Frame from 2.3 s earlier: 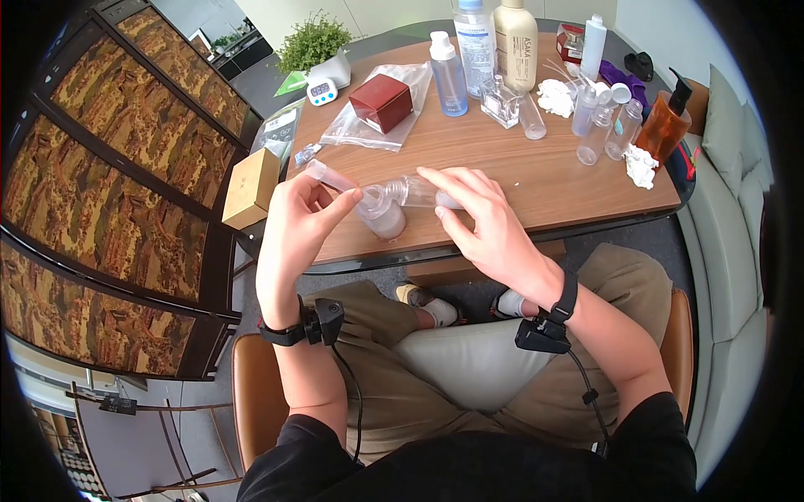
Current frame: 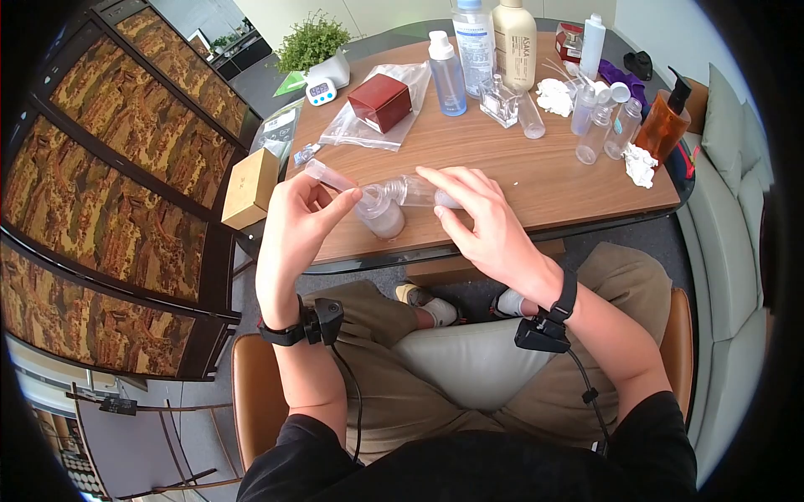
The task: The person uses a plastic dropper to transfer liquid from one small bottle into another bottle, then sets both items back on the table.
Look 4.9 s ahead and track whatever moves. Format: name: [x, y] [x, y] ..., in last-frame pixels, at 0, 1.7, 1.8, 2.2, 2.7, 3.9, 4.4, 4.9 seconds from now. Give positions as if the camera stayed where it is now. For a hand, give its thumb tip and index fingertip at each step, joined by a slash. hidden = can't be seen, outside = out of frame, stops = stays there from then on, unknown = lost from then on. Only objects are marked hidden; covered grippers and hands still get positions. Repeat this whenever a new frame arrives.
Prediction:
clear plastic dropper: [342, 184] [333, 169] [333, 170] [350, 176] [341, 173] [324, 178] [344, 185] [342, 185]
left hand: [356, 193]/[347, 193] [329, 166]/[325, 159] [330, 167]/[326, 160] [341, 171]/[338, 168] [339, 166]/[333, 165] [326, 169]/[321, 168] [360, 192]/[349, 184] [377, 307]/[361, 299]

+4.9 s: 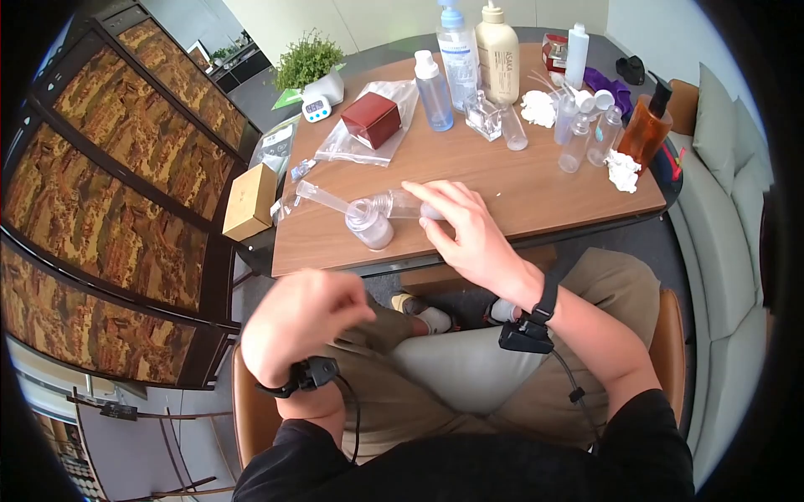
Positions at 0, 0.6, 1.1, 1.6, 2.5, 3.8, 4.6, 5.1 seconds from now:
left hand: [366, 311]/[352, 304] [461, 343]/[443, 334] [464, 356]/[460, 341] stops

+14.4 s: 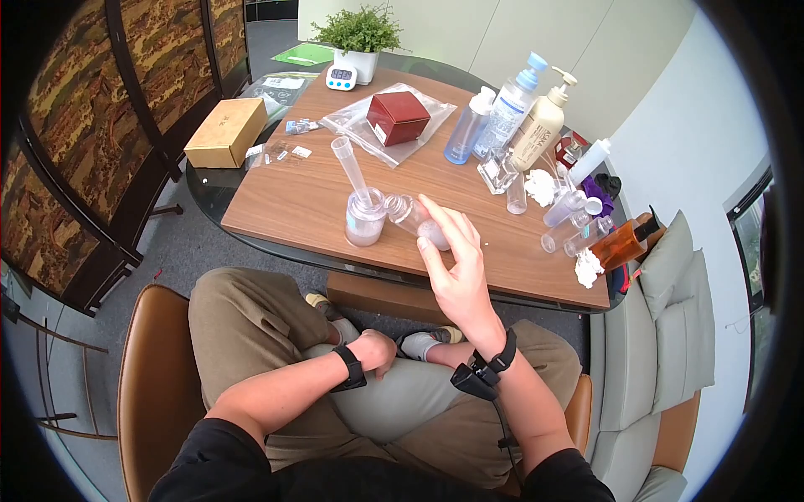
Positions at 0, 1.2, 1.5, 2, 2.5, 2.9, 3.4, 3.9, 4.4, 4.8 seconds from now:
clear plastic dropper: [354, 172] [354, 172] [354, 172] [354, 172] [352, 176] [351, 172] [337, 151] [343, 144] [350, 146] [320, 134]
left hand: [376, 382]/[375, 360] [376, 381]/[374, 360] [380, 379]/[377, 357] [356, 256]/[312, 265] [354, 184]/[342, 150] [346, 172]/[337, 163] [326, 136]/[322, 127] [326, 127]/[328, 114] [335, 131]/[334, 121] [286, 103]/[295, 100]

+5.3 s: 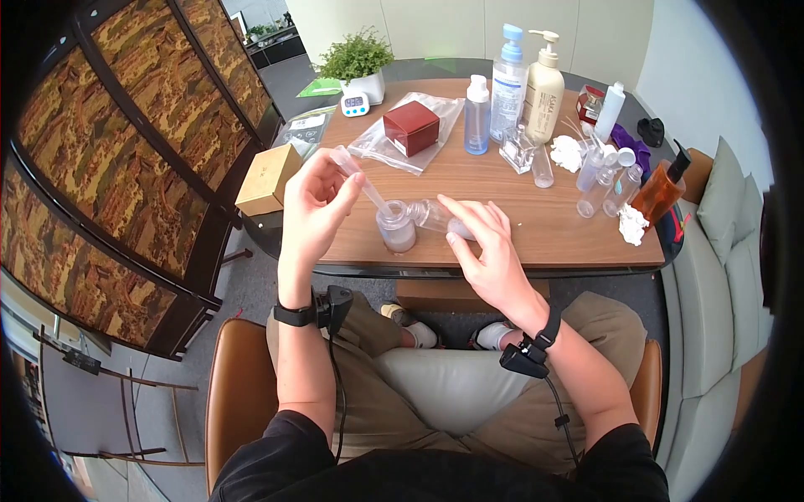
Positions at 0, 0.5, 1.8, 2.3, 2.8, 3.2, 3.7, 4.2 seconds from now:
clear plastic dropper: [364, 183] [371, 190] [360, 186] [340, 171] [357, 174] [359, 173] [337, 169] [353, 175]
left hand: [361, 174]/[356, 170] [374, 189]/[364, 186] [357, 176]/[347, 173] [315, 157]/[315, 154] [341, 161]/[341, 156] [341, 162]/[344, 154] [307, 157]/[313, 148] [343, 163]/[339, 155]

